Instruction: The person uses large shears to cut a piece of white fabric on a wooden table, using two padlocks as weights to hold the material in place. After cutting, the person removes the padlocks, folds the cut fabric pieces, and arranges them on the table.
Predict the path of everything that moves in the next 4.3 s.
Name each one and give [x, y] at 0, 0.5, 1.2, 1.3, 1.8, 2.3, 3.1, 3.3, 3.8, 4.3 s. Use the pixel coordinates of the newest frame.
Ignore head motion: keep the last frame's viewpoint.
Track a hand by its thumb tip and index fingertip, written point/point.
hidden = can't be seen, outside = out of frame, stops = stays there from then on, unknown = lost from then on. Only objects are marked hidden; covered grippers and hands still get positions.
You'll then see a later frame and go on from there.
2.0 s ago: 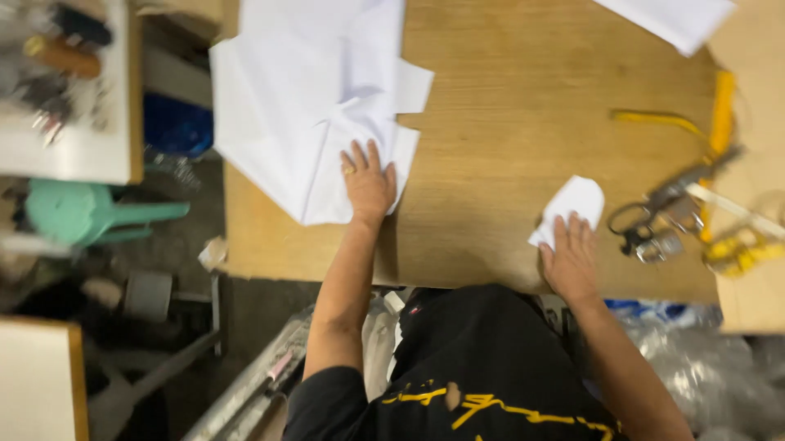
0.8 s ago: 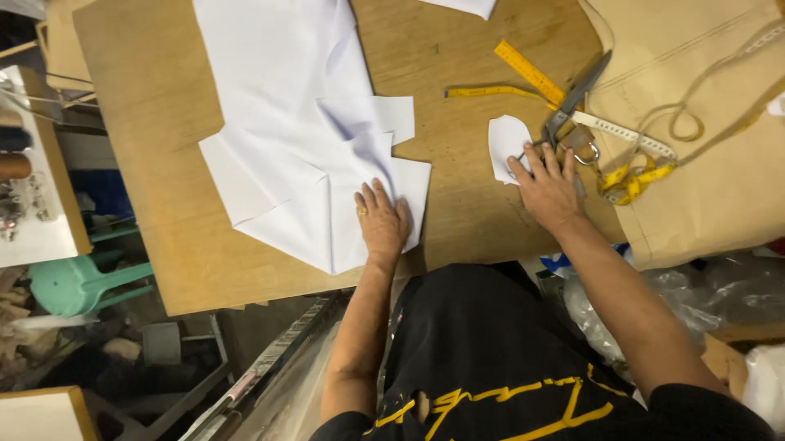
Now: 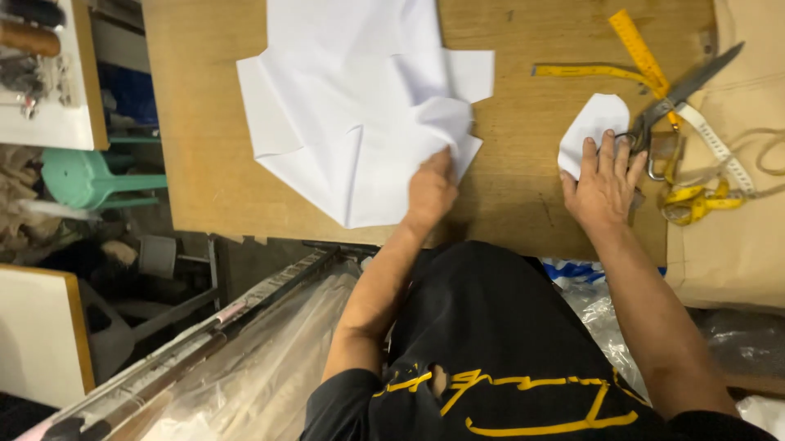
large white fabric remnant: [356, 98] [399, 110] [357, 73] [354, 72] [331, 76] [333, 68] outside outside [264, 23] [264, 23]
long folded white fabric strip: outside outside outside outside outside outside outside outside [506, 62] [505, 75]
left hand: [450, 178]/[448, 148] [384, 186]/[365, 162] [319, 156]/[298, 133] [315, 156]/[294, 132] [277, 154]/[258, 131] [385, 152]/[369, 117] outside outside [462, 69]/[445, 34] [439, 67]/[434, 58]
right hand: [564, 175]/[590, 140] [480, 173]/[499, 157] [409, 147]/[406, 147] [423, 128]/[415, 130] [439, 156]/[444, 160] [529, 82]/[535, 76] outside/[582, 2] [543, 45]/[541, 43] [556, 107]/[565, 108] [464, 103]/[467, 96]

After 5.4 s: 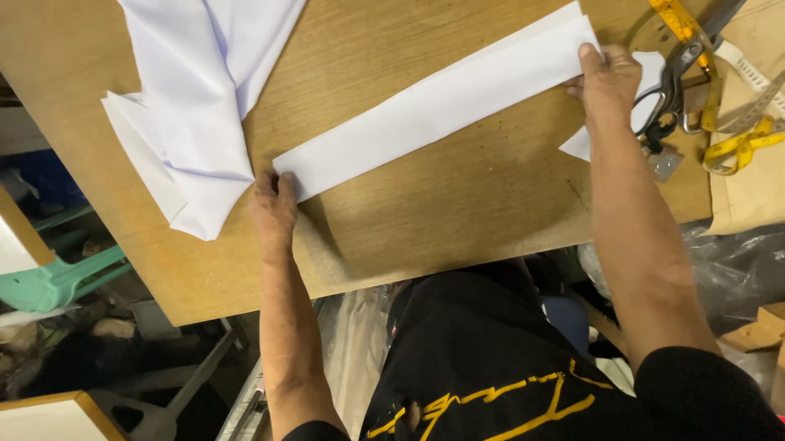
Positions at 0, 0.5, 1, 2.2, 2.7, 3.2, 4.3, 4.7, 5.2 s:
long folded white fabric strip: [435, 104] [435, 108] [428, 110] [439, 113] [439, 111] [431, 113] [411, 126] stops
white fabric piece with flared curved end: hidden hidden hidden hidden hidden hidden outside outside [561, 28]
left hand: [285, 174]/[283, 184] [298, 178]/[278, 167] [300, 182]/[275, 170] [293, 181]/[271, 170] [384, 178]/[349, 156] [366, 177]/[335, 154] [361, 177]/[326, 155] [445, 90]/[445, 100] [460, 166]/[468, 159]
right hand: [582, 47]/[584, 54] [585, 49]/[593, 27] [565, 20]/[572, 6] [574, 46]/[593, 52] [501, 95]/[529, 47] [490, 99]/[527, 47] outside [451, 108]/[452, 110] outside

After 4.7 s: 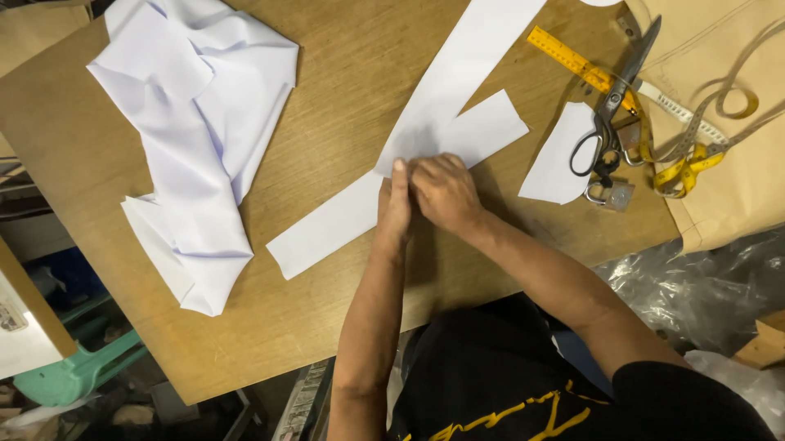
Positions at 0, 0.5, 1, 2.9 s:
white fabric piece with flared curved end: [460, 67] [482, 108] [481, 181] [474, 249]
left hand: [403, 164]/[409, 169] [419, 229]/[426, 222] [321, 322]/[331, 319] [413, 239]/[410, 208]
right hand: [410, 178]/[412, 179] [523, 34]/[486, 48] [593, 128]/[595, 88] unknown

